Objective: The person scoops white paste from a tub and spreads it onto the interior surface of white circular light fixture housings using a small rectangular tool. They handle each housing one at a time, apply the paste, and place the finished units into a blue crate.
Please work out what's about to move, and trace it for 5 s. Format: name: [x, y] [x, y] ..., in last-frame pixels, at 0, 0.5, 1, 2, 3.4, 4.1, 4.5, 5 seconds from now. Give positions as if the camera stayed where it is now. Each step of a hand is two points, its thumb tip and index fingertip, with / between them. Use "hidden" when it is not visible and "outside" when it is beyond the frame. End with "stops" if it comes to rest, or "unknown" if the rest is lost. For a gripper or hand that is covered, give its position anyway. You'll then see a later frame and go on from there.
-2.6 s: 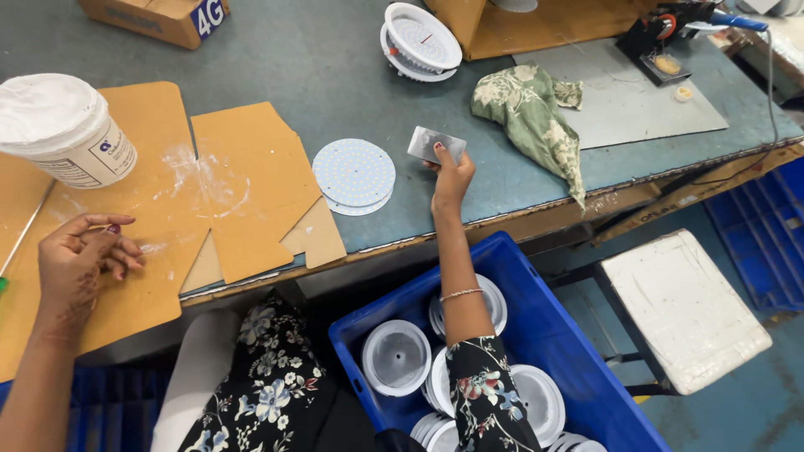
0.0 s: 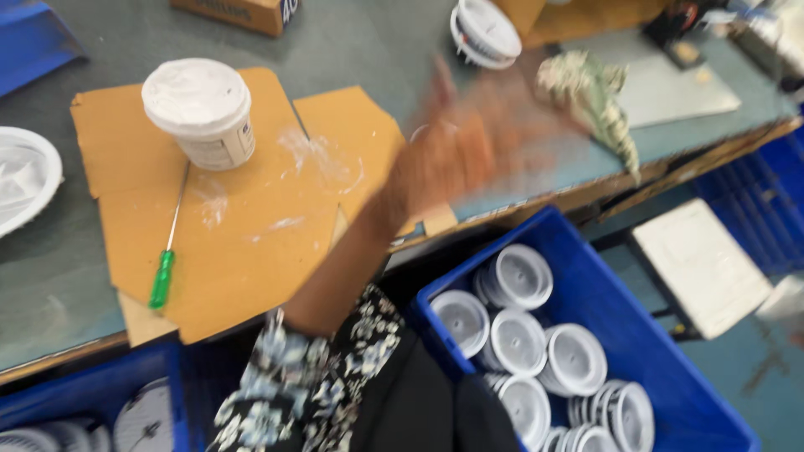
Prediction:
small rectangular metal scraper: hidden [703, 284] [704, 295] [605, 290] [624, 326] [352, 226] [587, 252] [553, 290]

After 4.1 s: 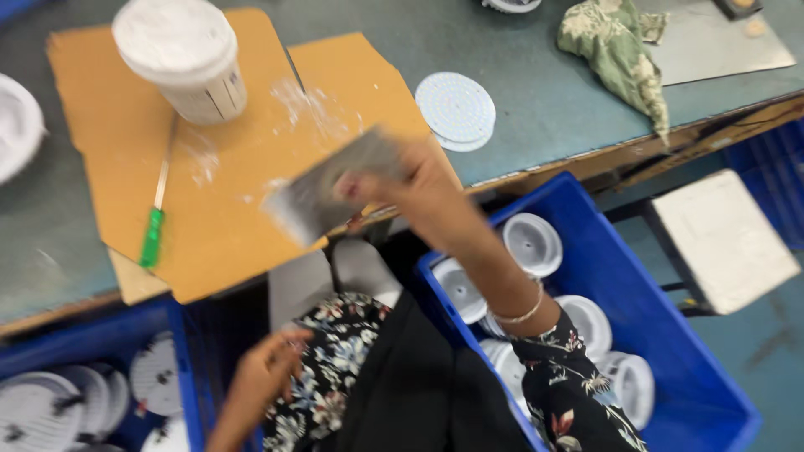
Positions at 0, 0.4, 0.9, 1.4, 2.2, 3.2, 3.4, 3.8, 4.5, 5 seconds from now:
small rectangular metal scraper: [337, 186] [600, 222] [561, 260] [546, 251] [551, 244] [666, 229] [554, 170] [366, 124] [375, 116] [377, 118]
white circular light housing: [531, 244] [531, 244] [531, 244] [536, 242] [536, 240] [638, 208] [518, 159] [352, 157] [358, 144] [363, 141]
left hand: [296, 350]/[309, 339] [253, 318]/[264, 306] [291, 189]/[299, 181] [288, 191]/[296, 186] [280, 193]/[287, 184] [348, 95]/[367, 97] [328, 57]/[379, 69] [310, 88]/[341, 89] [320, 91]/[339, 91] [311, 96]/[331, 89]
right hand: [371, 187]/[358, 154] [608, 222]/[605, 218] [566, 251]/[566, 250] [560, 247]/[561, 249] [560, 237]/[560, 240] [653, 239]/[657, 228] [567, 185]/[561, 174] [377, 123]/[374, 120] [376, 116]/[375, 113] [379, 119]/[378, 112]

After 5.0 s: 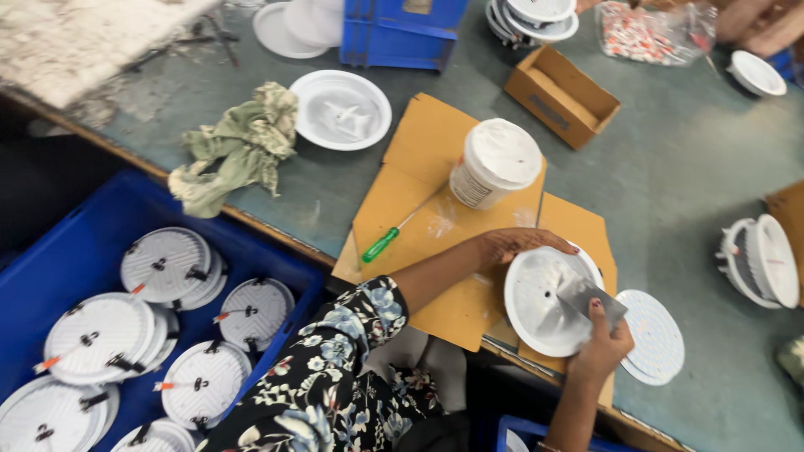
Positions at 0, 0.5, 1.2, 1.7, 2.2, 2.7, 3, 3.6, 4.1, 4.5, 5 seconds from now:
small rectangular metal scraper: [593, 301] [593, 302] [592, 300] [591, 300] [590, 299] [592, 300] [593, 300] [593, 300] [665, 288] [531, 144] [514, 152]
right hand: [596, 304]/[597, 297] [595, 303]/[594, 297] [598, 304]/[596, 300] [598, 304]/[597, 300] [595, 302]/[593, 295] [597, 303]/[595, 298] [597, 302]/[595, 298] [599, 302]/[597, 298] [664, 287]/[666, 279] [541, 149]/[534, 140] [516, 157]/[515, 150]

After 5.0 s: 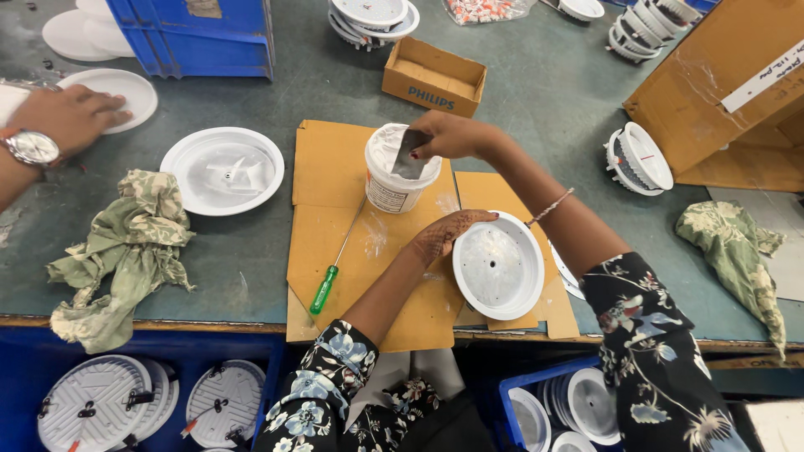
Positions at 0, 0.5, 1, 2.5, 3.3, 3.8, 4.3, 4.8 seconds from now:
small rectangular metal scraper: [412, 153] [413, 144] [410, 142] [510, 216] [538, 215] [513, 231] [513, 255] [522, 236]
white circular light housing: [498, 265] [498, 266] [497, 265] [498, 225] [517, 228] stops
left hand: [493, 216]/[501, 221] [496, 217]/[503, 225] [492, 216]/[501, 221] [481, 185]/[490, 182] [509, 202]/[520, 183] stops
right hand: [416, 157]/[412, 151] [410, 144]/[395, 122] [406, 142]/[408, 124] [511, 244]/[514, 214] [543, 210]/[545, 220] [511, 229]/[509, 209] [521, 282]/[502, 263] [530, 257]/[527, 236]

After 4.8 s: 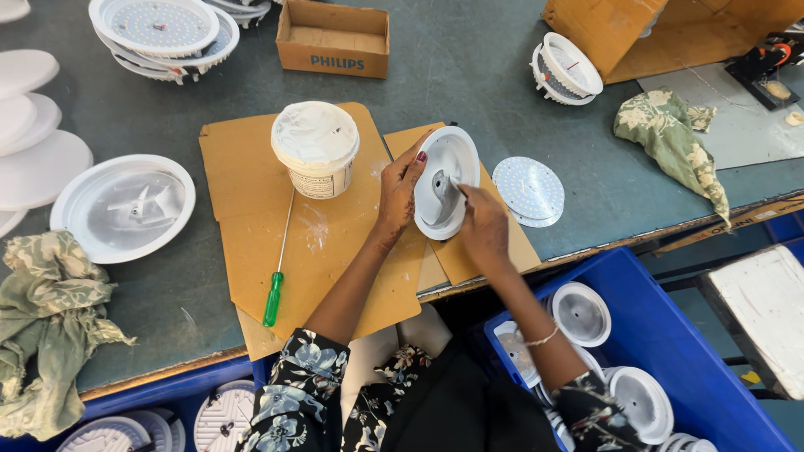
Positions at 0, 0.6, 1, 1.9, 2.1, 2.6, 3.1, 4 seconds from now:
small rectangular metal scraper: [456, 187] [468, 166] [435, 219] [460, 160] [452, 175] [460, 149] [463, 156] [453, 203]
right hand: [469, 206]/[460, 185] [470, 176]/[466, 159] [455, 227]/[443, 209] [467, 172]/[460, 155] [456, 195]/[455, 177] [448, 155]/[460, 161] [451, 164]/[455, 156] [469, 216]/[455, 196]

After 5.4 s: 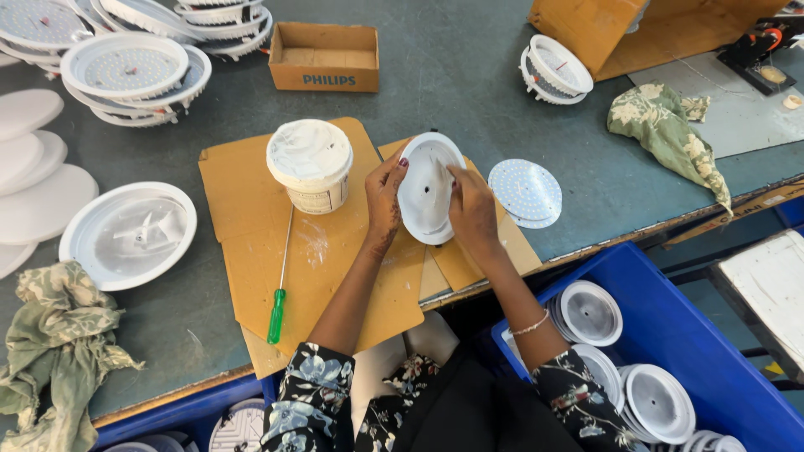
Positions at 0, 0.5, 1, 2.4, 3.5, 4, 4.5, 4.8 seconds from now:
small rectangular metal scraper: [446, 175] [469, 197] [474, 197] [476, 198] [482, 196] [487, 196] stops
left hand: [404, 163]/[413, 145] [400, 160]/[409, 145] [403, 161]/[411, 143] [396, 165]/[405, 155] [416, 178]/[408, 157] [528, 196]/[544, 171] [585, 203]/[543, 163] [589, 209]/[544, 168]
right hand: [456, 188]/[449, 169] [468, 205]/[462, 194] [479, 197]/[473, 190] [481, 198]/[478, 191] [486, 196]/[484, 190] [490, 198]/[492, 187] [492, 190]/[501, 176] [496, 195]/[502, 182]

